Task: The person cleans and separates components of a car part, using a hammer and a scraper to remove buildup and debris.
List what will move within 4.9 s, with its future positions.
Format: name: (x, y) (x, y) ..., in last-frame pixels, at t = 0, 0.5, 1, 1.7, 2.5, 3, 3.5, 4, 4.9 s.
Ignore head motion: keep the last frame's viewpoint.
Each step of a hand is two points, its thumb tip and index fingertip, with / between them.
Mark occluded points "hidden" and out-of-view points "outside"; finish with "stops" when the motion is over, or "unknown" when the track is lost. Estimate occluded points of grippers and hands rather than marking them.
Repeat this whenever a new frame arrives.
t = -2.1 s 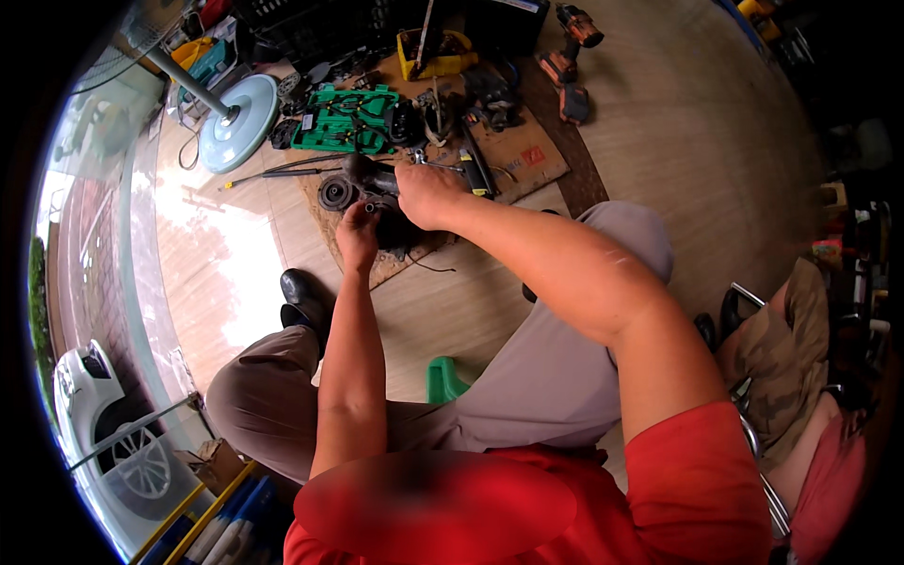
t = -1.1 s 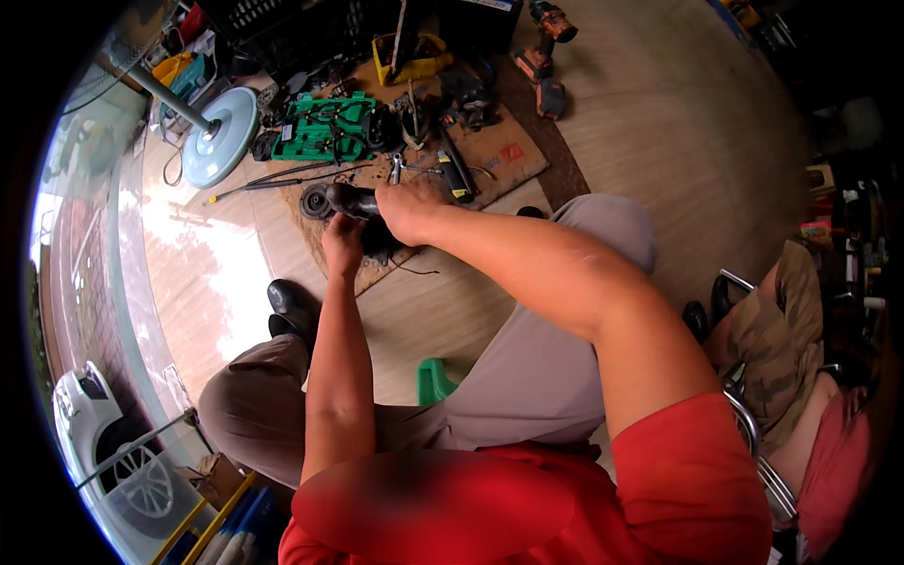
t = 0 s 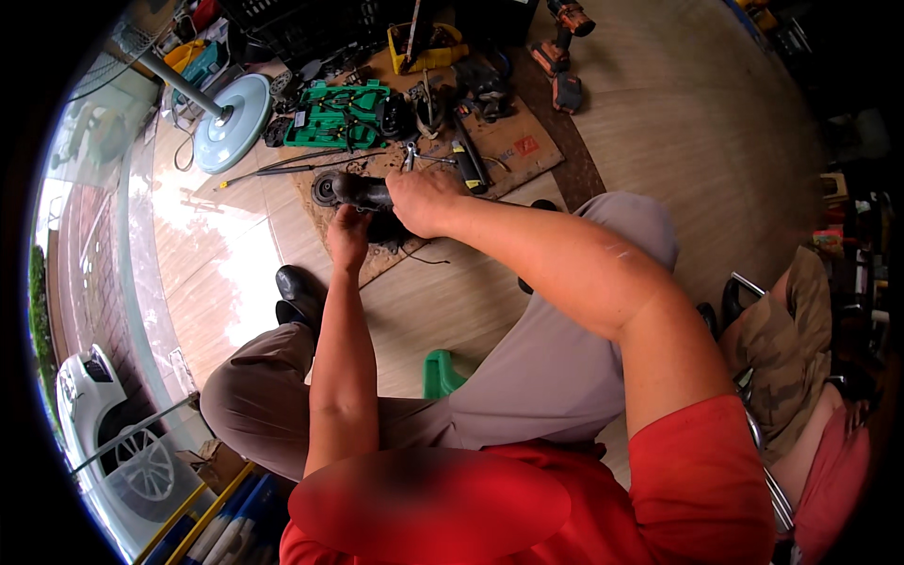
small metal socket: (362, 210) hidden hidden (333, 206) hidden hidden (357, 208) (360, 200) (362, 202)
left hand: (369, 215)/(365, 205) (371, 216)/(367, 207) (369, 218)/(367, 207) (348, 210)/(339, 200) (362, 216)/(358, 209) (364, 215)/(361, 209) (364, 212)/(358, 203) (367, 206)/(358, 194) (371, 205)/(366, 197)
right hand: (409, 201)/(403, 192) (401, 202)/(401, 195) (398, 203)/(400, 198) (404, 190)/(401, 182) (399, 202)/(395, 194) (387, 211)/(393, 195) (386, 202)/(395, 188) (398, 200)/(407, 186) (388, 194)/(395, 182)

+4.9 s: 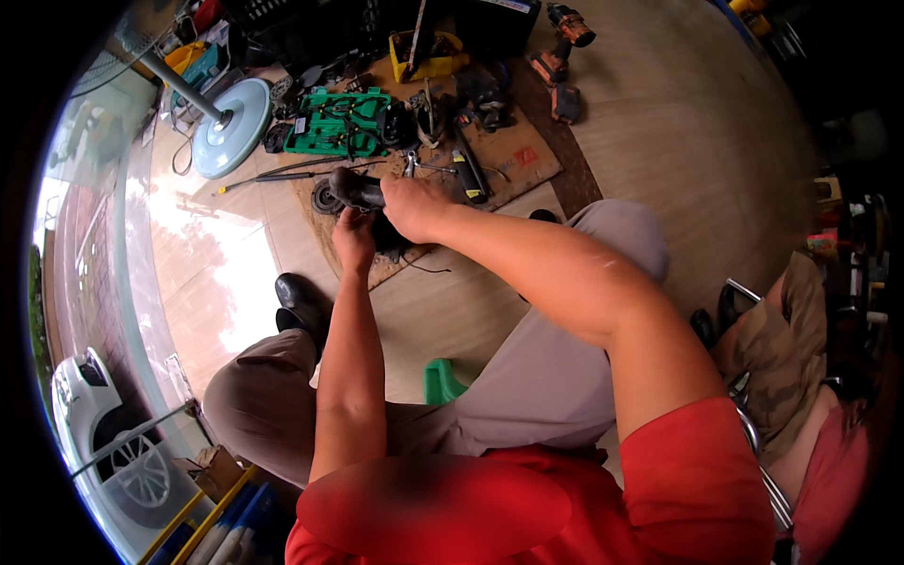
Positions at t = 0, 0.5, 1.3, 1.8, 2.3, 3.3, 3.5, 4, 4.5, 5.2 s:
black-handled hammer: (366, 192) (381, 186) (371, 197) (382, 190) (371, 201) (374, 210) (369, 207) (383, 194) (377, 210) (383, 186)
small metal socket: (363, 212) (366, 211) (364, 214) (363, 215) (358, 218) hidden hidden (362, 218) (353, 216) (340, 214)
left hand: (372, 216)/(367, 207) (374, 217)/(367, 206) (369, 218)/(366, 209) (371, 222)/(365, 210) (371, 223)/(368, 212) (373, 224)/(371, 215) (364, 220)/(360, 213) (370, 223)/(366, 212) (375, 224)/(371, 222) (352, 217)/(348, 207)
right hand: (392, 205)/(397, 193) (401, 204)/(409, 188) (393, 215)/(401, 200) (403, 211)/(409, 194) (395, 219)/(404, 202) (408, 214)/(406, 210) (406, 211)/(404, 205) (409, 210)/(414, 198) (402, 218)/(404, 208) (402, 206)/(410, 192)

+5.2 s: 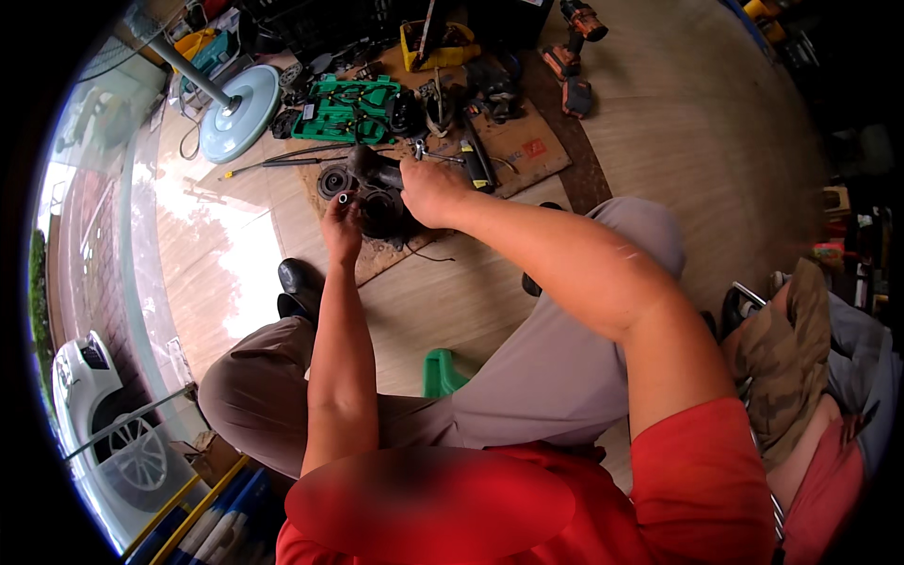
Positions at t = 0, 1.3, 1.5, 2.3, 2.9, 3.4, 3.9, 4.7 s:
black-handled hammer: (386, 171) (367, 191) (364, 190) (376, 174) (385, 165) (379, 172) (367, 183) (375, 168)
small metal socket: (343, 199) hidden hidden (353, 197) (363, 192) (364, 194) (360, 195) (356, 195)
left hand: (355, 202)/(352, 192) (368, 206)/(365, 199) (366, 207)/(365, 201) (364, 201)/(358, 192) (372, 197)/(369, 187) (373, 198)/(369, 191) (373, 200)/(371, 200) (368, 199)/(364, 190)
right hand: (405, 192)/(413, 178) (401, 199)/(399, 190) (396, 198)/(398, 191) (403, 185)/(407, 178) (406, 185)/(417, 172) (404, 189)/(412, 176) (398, 186)/(400, 182) (400, 185)/(407, 175)

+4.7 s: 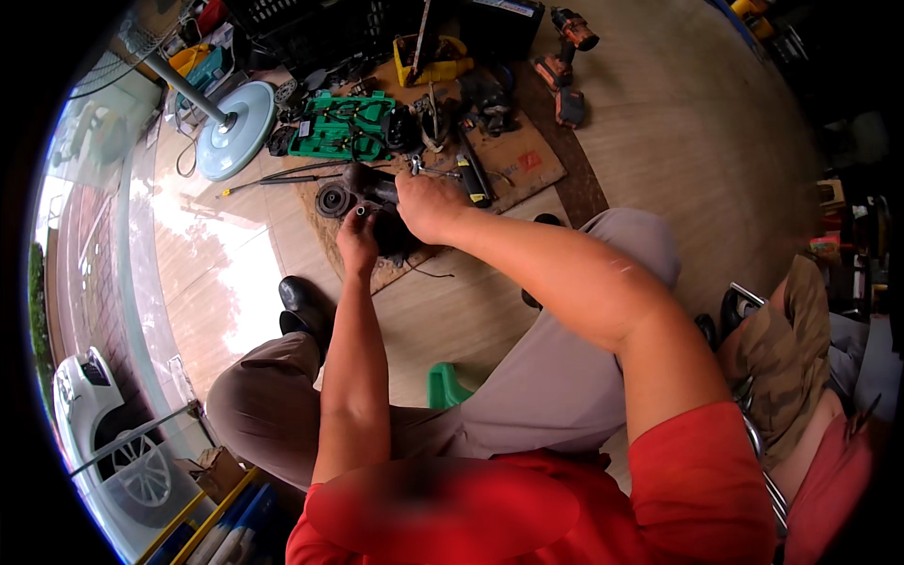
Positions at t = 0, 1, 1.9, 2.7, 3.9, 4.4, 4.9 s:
black-handled hammer: (380, 186) (392, 207) (385, 208) (385, 210) (389, 193) (391, 195) (383, 214)
left hand: (372, 216)/(369, 207) (382, 219)/(381, 215) (381, 221)/(377, 218) (378, 225)/(376, 224) (356, 226)/(352, 226) (376, 226)/(372, 218) (379, 227)/(376, 225)
right hand: (405, 203)/(412, 193) (416, 216)/(417, 204) (415, 215)/(413, 209) (415, 219)/(411, 214) (413, 214)/(420, 201) (415, 215)/(422, 202) (406, 228)/(410, 215)

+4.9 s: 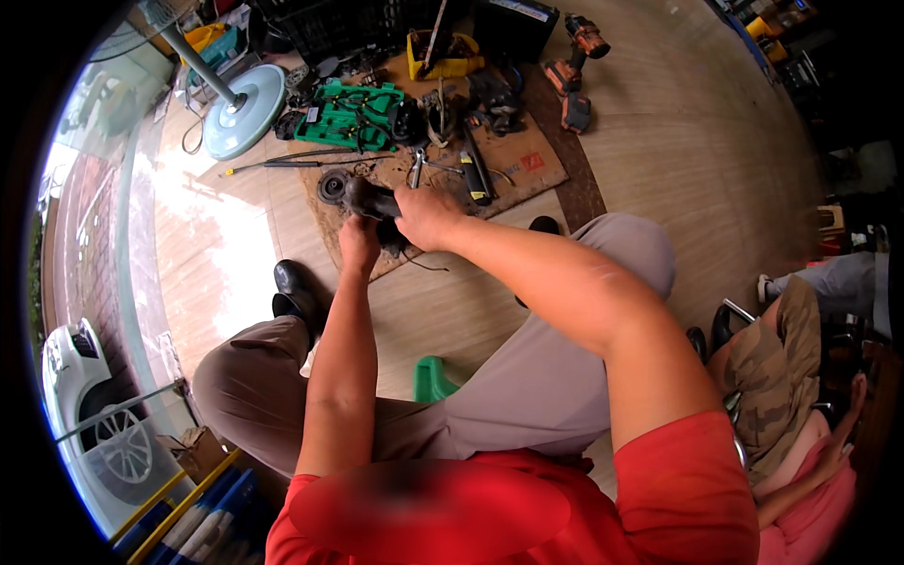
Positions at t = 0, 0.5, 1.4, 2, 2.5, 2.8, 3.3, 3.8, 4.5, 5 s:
black-handled hammer: (381, 202) (379, 201) (381, 183) (376, 190) (370, 189) (367, 189) (361, 191) (375, 192) (383, 175) (370, 188)
small metal socket: hidden hidden (346, 205) (354, 205) (356, 209) (359, 208) hidden hidden (366, 197) (364, 198)
left hand: (376, 216)/(373, 214) (376, 216)/(374, 215) (357, 210)/(354, 200) (363, 212)/(358, 202) (366, 212)/(362, 213) (367, 212)/(365, 212) (368, 211)/(366, 211) (367, 210)/(365, 213) (375, 205)/(369, 204) (375, 206)/(370, 209)

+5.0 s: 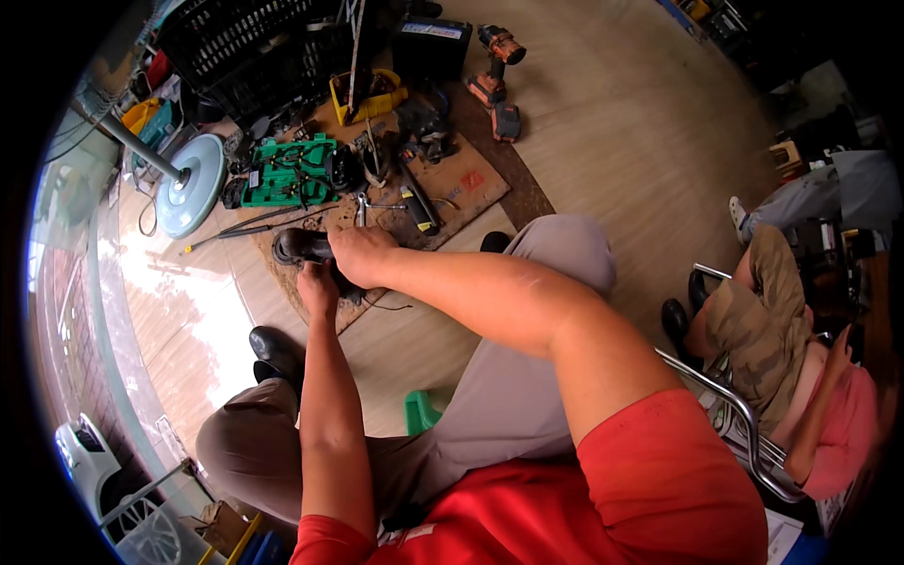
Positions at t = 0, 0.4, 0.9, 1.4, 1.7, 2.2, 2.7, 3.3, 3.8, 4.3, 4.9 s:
black-handled hammer: (316, 246) (321, 249) (328, 232) (322, 244) (327, 251) (322, 246) (321, 239) (310, 250) (319, 266) stops
right hand: (346, 249)/(345, 245) (349, 251)/(349, 247) (357, 243)/(354, 236) (354, 252)/(352, 244) (353, 255)/(353, 249) (352, 252)/(351, 246) (353, 247)/(351, 243) (337, 259)/(340, 246) (347, 270)/(344, 260) (349, 270)/(345, 258) (354, 273)/(347, 262)

